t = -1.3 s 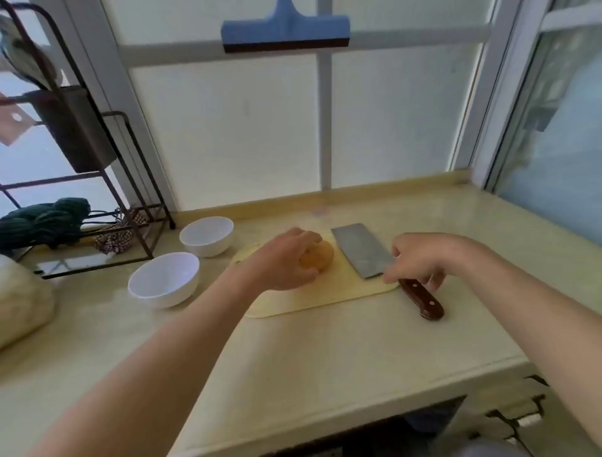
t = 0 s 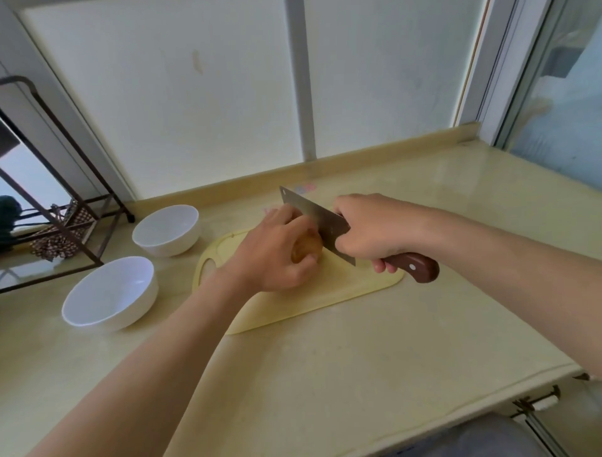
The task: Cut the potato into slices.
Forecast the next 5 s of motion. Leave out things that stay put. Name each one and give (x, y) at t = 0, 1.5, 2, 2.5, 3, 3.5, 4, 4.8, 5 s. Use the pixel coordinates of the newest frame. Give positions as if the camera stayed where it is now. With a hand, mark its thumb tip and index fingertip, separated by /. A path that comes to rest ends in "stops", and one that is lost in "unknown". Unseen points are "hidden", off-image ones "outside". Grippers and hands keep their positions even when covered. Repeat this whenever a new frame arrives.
cleaver with brown wooden handle: (340, 232) (341, 220) (336, 217) (337, 216) (330, 240) (336, 215) (338, 220) (327, 221) (330, 215)
left hand: (315, 255)/(317, 236) (313, 252)/(313, 232) (313, 250)/(311, 232) (313, 250)/(312, 233) (311, 251)/(313, 234) (305, 243)/(307, 236) (306, 241)/(309, 234) (301, 240)/(303, 240) (297, 238)/(304, 238)
right hand: (354, 236)/(344, 232) (352, 211)/(300, 166) (345, 209)/(295, 167) (345, 206)/(293, 170) (337, 234)/(297, 189) (350, 211)/(298, 166) (350, 211)/(296, 168) (337, 219)/(296, 171) (342, 211)/(296, 163)

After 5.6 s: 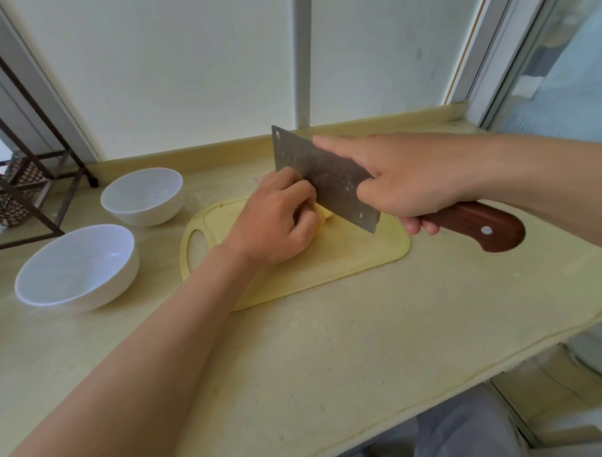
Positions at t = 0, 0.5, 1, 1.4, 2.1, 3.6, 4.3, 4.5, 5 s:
cleaver with brown wooden handle: (357, 187) (322, 213) (340, 181) (344, 183) (320, 215) (338, 190) (314, 218) (312, 215) (317, 208)
yellow potato: (306, 215) (300, 215) (302, 219) (302, 220) (300, 218) (296, 218) (292, 219) (290, 216) (287, 221)
left hand: (305, 207)/(309, 207) (303, 205)/(306, 206) (302, 210)/(309, 206) (302, 211)/(305, 206) (301, 209)/(303, 205) (294, 208)/(298, 206) (293, 207)/(297, 206) (293, 206)/(298, 205) (290, 222)/(293, 201)
right hand: (371, 178)/(309, 131) (328, 210)/(283, 161) (356, 177)/(311, 116) (360, 176)/(304, 118) (330, 209)/(285, 164) (352, 186)/(293, 126) (321, 212)/(276, 162) (317, 214)/(277, 162) (327, 208)/(279, 157)

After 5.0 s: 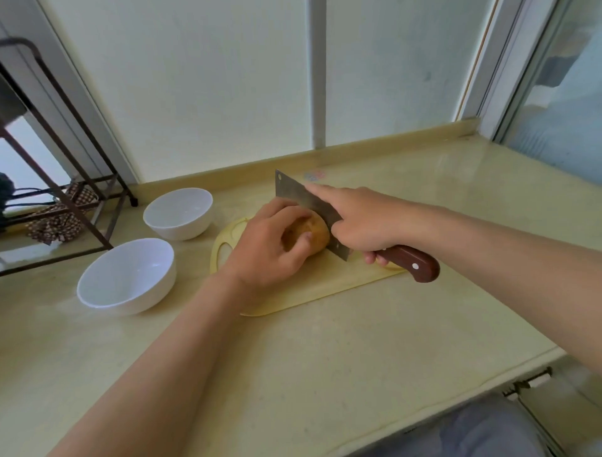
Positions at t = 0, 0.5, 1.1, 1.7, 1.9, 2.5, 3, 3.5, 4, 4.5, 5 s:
cleaver with brown wooden handle: (334, 221) (340, 199) (346, 204) (340, 206) (337, 205) (323, 226) (345, 208) (343, 201) (338, 206) (333, 204) (319, 219)
yellow potato: (307, 234) (307, 237) (308, 237) (306, 236) (305, 236) (302, 236) (302, 238) (304, 238) (302, 240) (300, 239) (294, 241)
left hand: (310, 234)/(312, 216) (310, 234)/(312, 218) (309, 234)/(311, 219) (309, 231)/(309, 218) (307, 230)/(308, 217) (308, 235)/(308, 221) (306, 244)/(307, 224) (306, 242)/(308, 224) (305, 242)/(307, 222) stops
right hand: (343, 221)/(299, 177) (353, 192)/(304, 144) (360, 197)/(307, 145) (338, 201)/(313, 185) (337, 202)/(313, 188) (326, 230)/(298, 179) (358, 203)/(314, 151) (358, 196)/(310, 143) (352, 202)/(298, 159) (343, 201)/(293, 152) (332, 215)/(286, 169)

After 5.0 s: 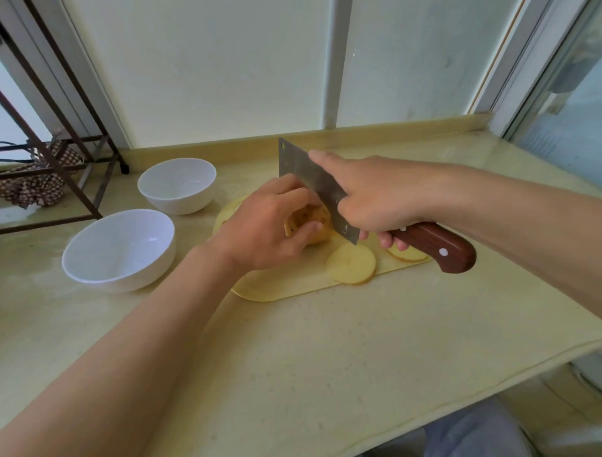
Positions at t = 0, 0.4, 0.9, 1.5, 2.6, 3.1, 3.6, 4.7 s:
cleaver with brown wooden handle: (339, 202) (325, 211) (343, 185) (354, 178) (339, 194) (324, 214) (320, 202) (347, 186)
right hand: (354, 198)/(306, 144) (326, 216)/(295, 162) (360, 182)/(309, 132) (373, 174)/(315, 116) (351, 191)/(305, 138) (330, 217)/(300, 170) (330, 207)/(294, 161) (362, 179)/(305, 125)

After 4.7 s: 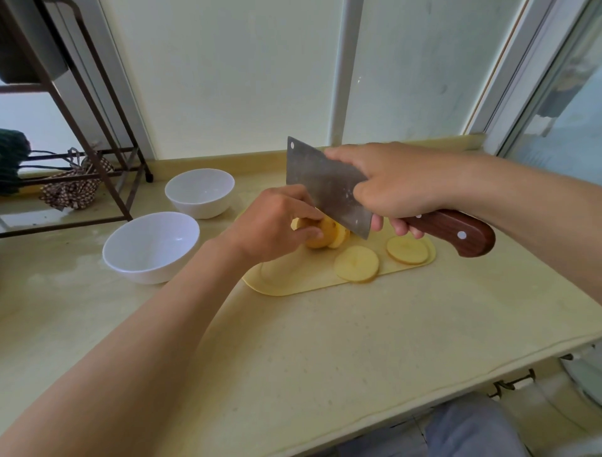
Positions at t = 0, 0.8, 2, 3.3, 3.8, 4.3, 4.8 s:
cleaver with brown wooden handle: (354, 193) (329, 221) (349, 189) (327, 203) (315, 209) (303, 222) (326, 217)
yellow potato: (315, 230) (309, 231) (311, 231) (308, 235) (303, 233) (298, 235) (300, 230)
left hand: (319, 232)/(322, 216) (316, 230)/(316, 218) (309, 230)/(317, 217) (304, 226)/(309, 223) (300, 226)/(305, 220) (295, 228)/(298, 220) (296, 229)/(300, 221)
right hand: (367, 187)/(318, 141) (333, 220)/(300, 188) (365, 180)/(322, 136) (339, 196)/(299, 153) (328, 207)/(289, 162) (318, 228)/(287, 180) (339, 209)/(300, 173)

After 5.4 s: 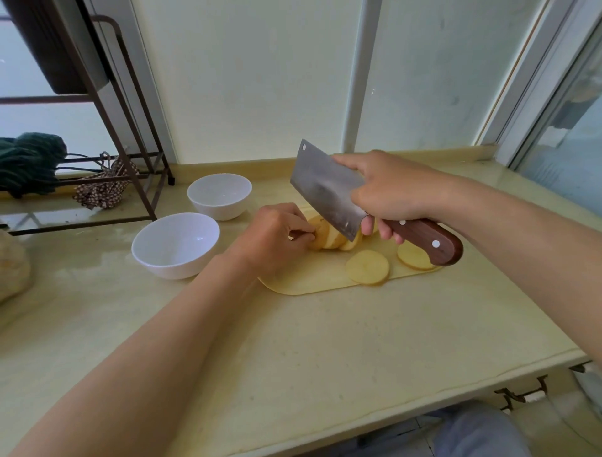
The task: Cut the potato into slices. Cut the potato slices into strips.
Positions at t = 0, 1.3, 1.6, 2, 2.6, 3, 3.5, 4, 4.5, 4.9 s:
cleaver with brown wooden handle: (352, 198) (417, 216) (403, 214) (390, 215) (394, 213) (396, 208) (391, 208) (403, 206) (407, 208) (401, 212)
yellow potato: (318, 234) (349, 222) (350, 218) (351, 221) (338, 224) (333, 217) (328, 216) (329, 213) (297, 215) (291, 217)
left hand: (306, 238)/(312, 232) (361, 246)/(355, 198) (361, 236)/(356, 193) (374, 234)/(365, 191) (353, 231)/(349, 214) (351, 220)/(345, 204) (345, 210)/(338, 197) (350, 208)/(343, 195) (311, 228)/(309, 218) (314, 233)/(310, 214)
right hand: (367, 192)/(329, 145) (435, 214)/(408, 181) (420, 209)/(395, 178) (408, 211)/(375, 171) (410, 208)/(379, 175) (411, 207)/(384, 176) (405, 208)/(381, 173) (413, 208)/(399, 176) (416, 212)/(403, 176) (414, 214)/(392, 178)

